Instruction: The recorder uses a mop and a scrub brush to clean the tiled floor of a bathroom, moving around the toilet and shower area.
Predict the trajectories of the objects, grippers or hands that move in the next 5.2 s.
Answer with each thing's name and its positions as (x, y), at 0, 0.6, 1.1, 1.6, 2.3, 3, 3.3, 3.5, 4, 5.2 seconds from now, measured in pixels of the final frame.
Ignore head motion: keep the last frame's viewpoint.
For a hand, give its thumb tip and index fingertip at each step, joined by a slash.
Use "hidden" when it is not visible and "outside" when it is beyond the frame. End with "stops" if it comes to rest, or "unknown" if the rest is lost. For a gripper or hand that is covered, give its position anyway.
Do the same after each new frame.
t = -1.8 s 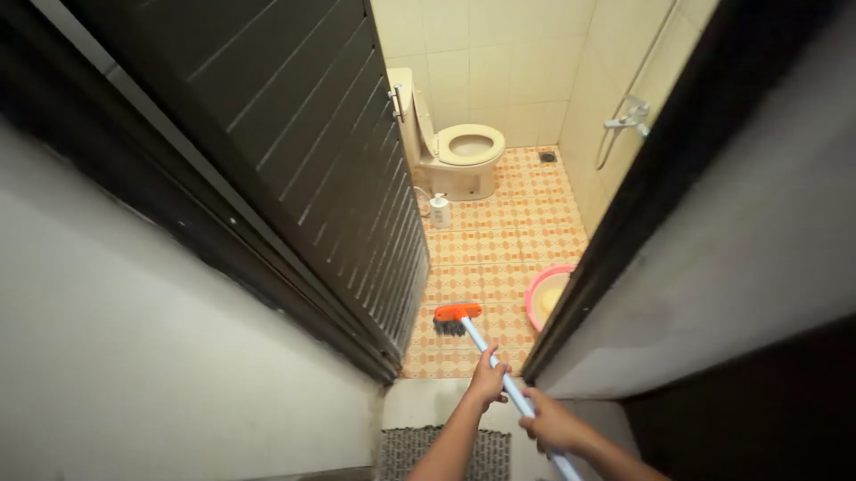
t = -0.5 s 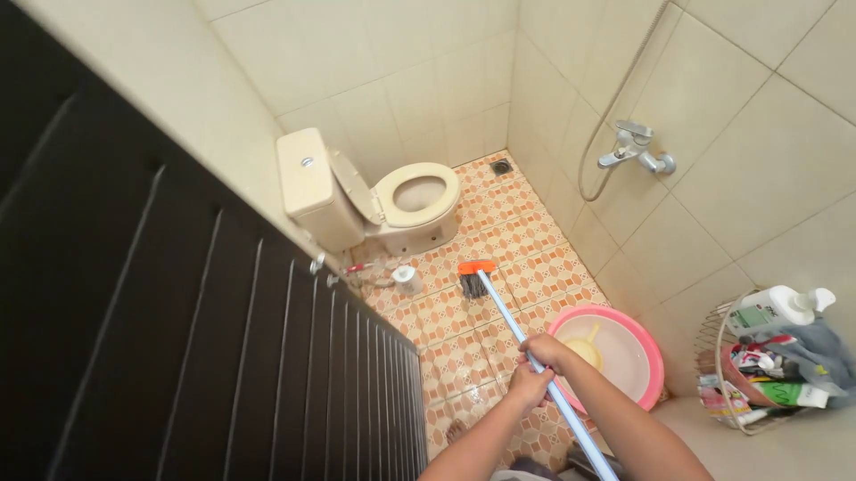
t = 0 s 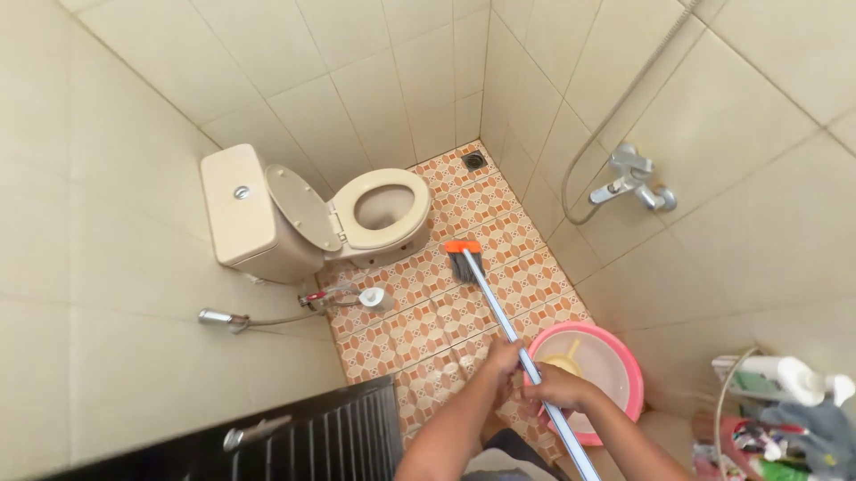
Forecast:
mop with blue handle and orange-grey head: (514, 339) (503, 275) (483, 221) (485, 203) (479, 154) (491, 201) (476, 174) (512, 222) (507, 207) (539, 222)
left hand: (522, 338)/(523, 346) (532, 304)/(530, 303) (502, 248)/(501, 251) (500, 227)/(493, 230) (494, 216)/(488, 219) (508, 230)/(505, 239) (506, 223)/(494, 228) (522, 235)/(515, 241) (524, 230)/(519, 236) (530, 236)/(526, 237)
right hand: (519, 395)/(517, 372) (563, 354)/(565, 353) (533, 279)/(532, 283) (536, 254)/(537, 255) (517, 192)/(517, 198) (550, 249)/(552, 246) (520, 217)/(520, 217) (574, 282)/(572, 278) (563, 260)/(562, 260) (590, 286)/(589, 288)

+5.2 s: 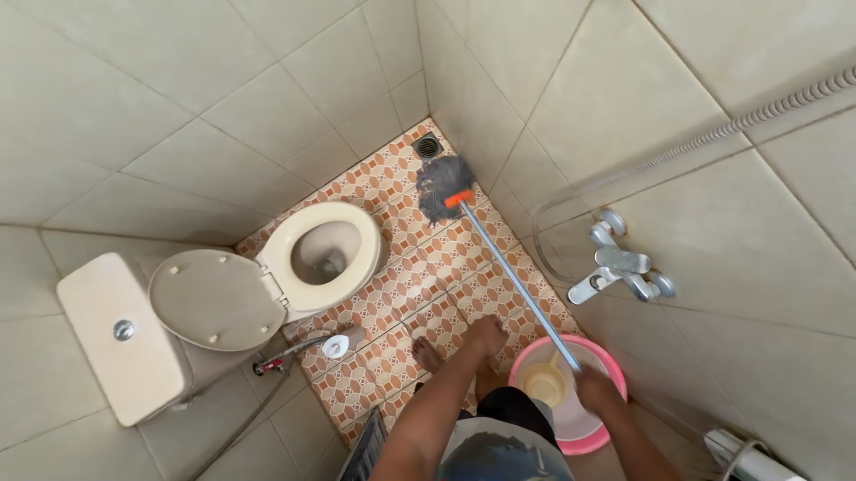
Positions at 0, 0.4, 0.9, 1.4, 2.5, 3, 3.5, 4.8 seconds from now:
mop with blue handle and orange-grey head: (514, 278) (542, 327) (464, 244) (488, 282) (429, 226) (339, 180) (242, 188) (307, 139)
left hand: (504, 330)/(499, 322) (527, 337)/(524, 328) (483, 292)/(478, 283) (516, 320)/(513, 304) (476, 290)/(472, 273) (372, 228)/(369, 217) (292, 192)/(292, 193) (292, 156)/(291, 159)
right hand: (575, 371)/(575, 364) (626, 446)/(627, 435) (502, 300)/(503, 294) (554, 356)/(553, 351) (506, 264)/(501, 258) (420, 169)/(407, 162) (290, 151)/(289, 152) (362, 69)/(363, 69)

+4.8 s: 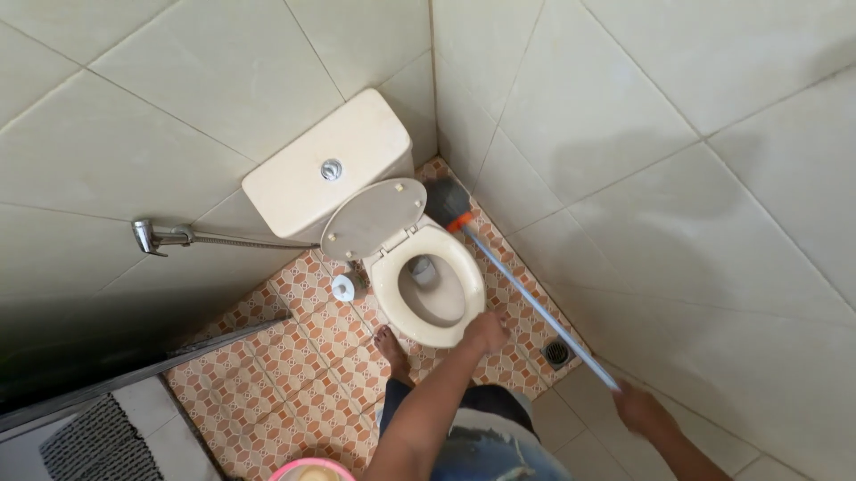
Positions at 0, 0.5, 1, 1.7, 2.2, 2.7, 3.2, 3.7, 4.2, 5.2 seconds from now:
mop with blue handle and orange-grey head: (534, 301) (492, 252) (570, 362) (462, 408) (398, 462) outside (271, 425) (233, 338) (253, 315) (285, 314)
pump bottle with white top: (346, 286) (346, 286) (346, 286) (346, 286) (346, 286) (346, 286) (346, 286) (346, 286) (346, 286) (359, 315)
left hand: (505, 330)/(503, 317) (501, 336)/(504, 319) (520, 364)/(521, 348) (416, 428)/(431, 410) (338, 480)/(356, 462) (286, 472)/(305, 457) (253, 446)/(277, 412) (240, 339)/(246, 333) (260, 310)/(265, 308) (275, 321)/(279, 313)
right hand: (612, 388)/(615, 379) (548, 330)/(546, 328) (645, 472)/(650, 473) outside outside outside outside/(266, 478) (226, 373)/(224, 367) (314, 318)/(329, 306) (350, 327)/(356, 322)

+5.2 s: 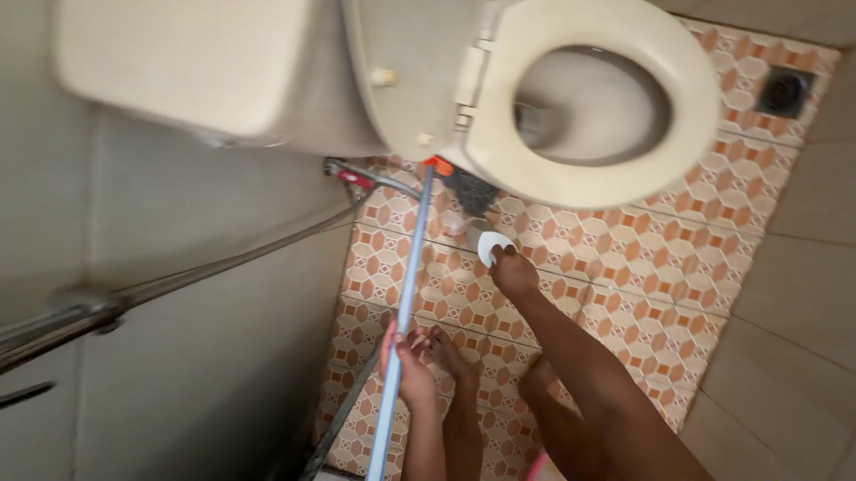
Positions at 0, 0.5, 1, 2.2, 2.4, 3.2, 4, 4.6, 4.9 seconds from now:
mop with blue handle and orange-grey head: (404, 314) (440, 314) (444, 335) (429, 402) (438, 377) (395, 304) (415, 305) (425, 433) outside
pump bottle with white top: (488, 243) (611, 290) (641, 318) (632, 324) stops
left hand: (400, 335)/(394, 319) (428, 369)/(419, 352) (432, 381)/(425, 365) outside outside (405, 410)/(404, 377) (445, 422)/(455, 413) outside outside
right hand: (493, 266)/(496, 254) (614, 318)/(621, 308) (646, 340)/(659, 333) (407, 429)/(413, 420) (422, 365)/(430, 352) (390, 339)/(405, 305) (417, 350)/(434, 314) outside/(440, 478) outside/(477, 432)

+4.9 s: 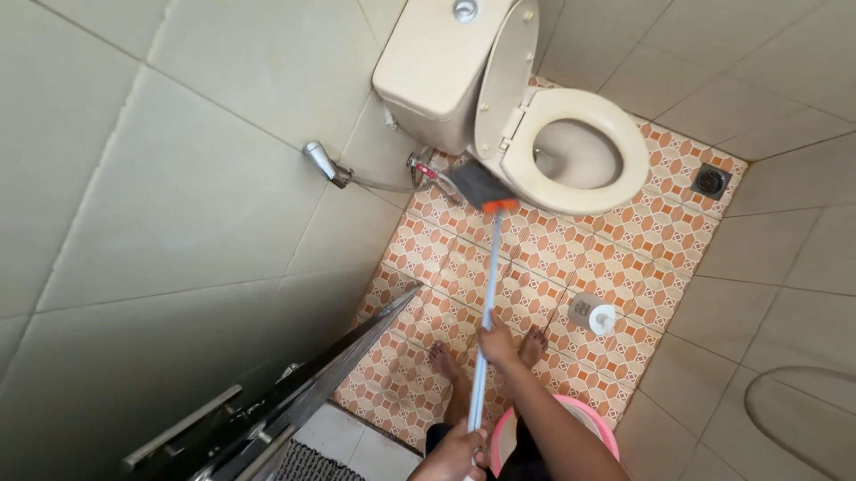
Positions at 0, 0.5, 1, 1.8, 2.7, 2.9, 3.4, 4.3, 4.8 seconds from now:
mop with blue handle and orange-grey head: (487, 318) (492, 323) (457, 313) (481, 339) (499, 350) (560, 350) (523, 343) (537, 337) (678, 365)
left hand: (482, 435)/(485, 429) (484, 432)/(485, 423) (474, 412)/(465, 380) (488, 463)/(479, 424) (503, 470)/(488, 424) (566, 460)/(555, 417) (526, 461)/(515, 421) (542, 434)/(531, 394) (667, 434)/(663, 409)
right hand: (480, 328)/(492, 308) (481, 330)/(493, 312) (451, 306)/(464, 290) (471, 341)/(483, 324) (478, 350)/(489, 336) (541, 340)/(543, 336) (502, 347)/(509, 330) (513, 328)/(519, 319) (652, 355)/(653, 354)

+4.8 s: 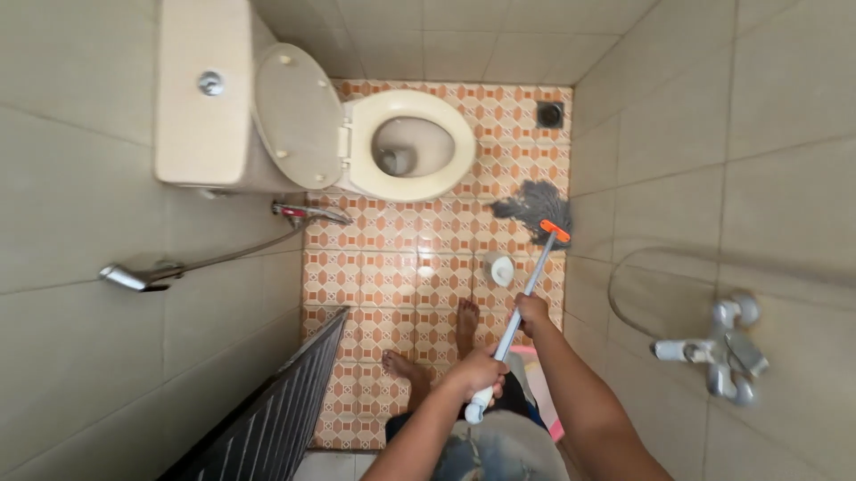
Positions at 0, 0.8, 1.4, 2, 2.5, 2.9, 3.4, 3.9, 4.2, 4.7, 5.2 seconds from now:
mop with blue handle and orange-grey head: (523, 301) (448, 283) (461, 281) (317, 318) (466, 297) (504, 222) (526, 245) (538, 295) (443, 282) (382, 288) (347, 297)
left hand: (507, 369)/(509, 347) (411, 353)/(420, 329) (408, 354)/(414, 357) (315, 411)/(317, 417) (455, 385)/(449, 393) (530, 298)/(527, 308) (547, 346)/(541, 348) (529, 369)/(525, 374) (414, 362)/(409, 366) (396, 371)/(393, 326) (315, 349)/(325, 343)
right hand: (515, 296)/(517, 295) (434, 278)/(438, 279) (458, 269)/(461, 267) (316, 314)/(323, 304) (462, 288)/(460, 288) (492, 216)/(496, 205) (512, 248)/(510, 242) (529, 285)/(526, 284) (430, 273)/(428, 278) (378, 272)/(376, 277) (337, 295)/(341, 292)

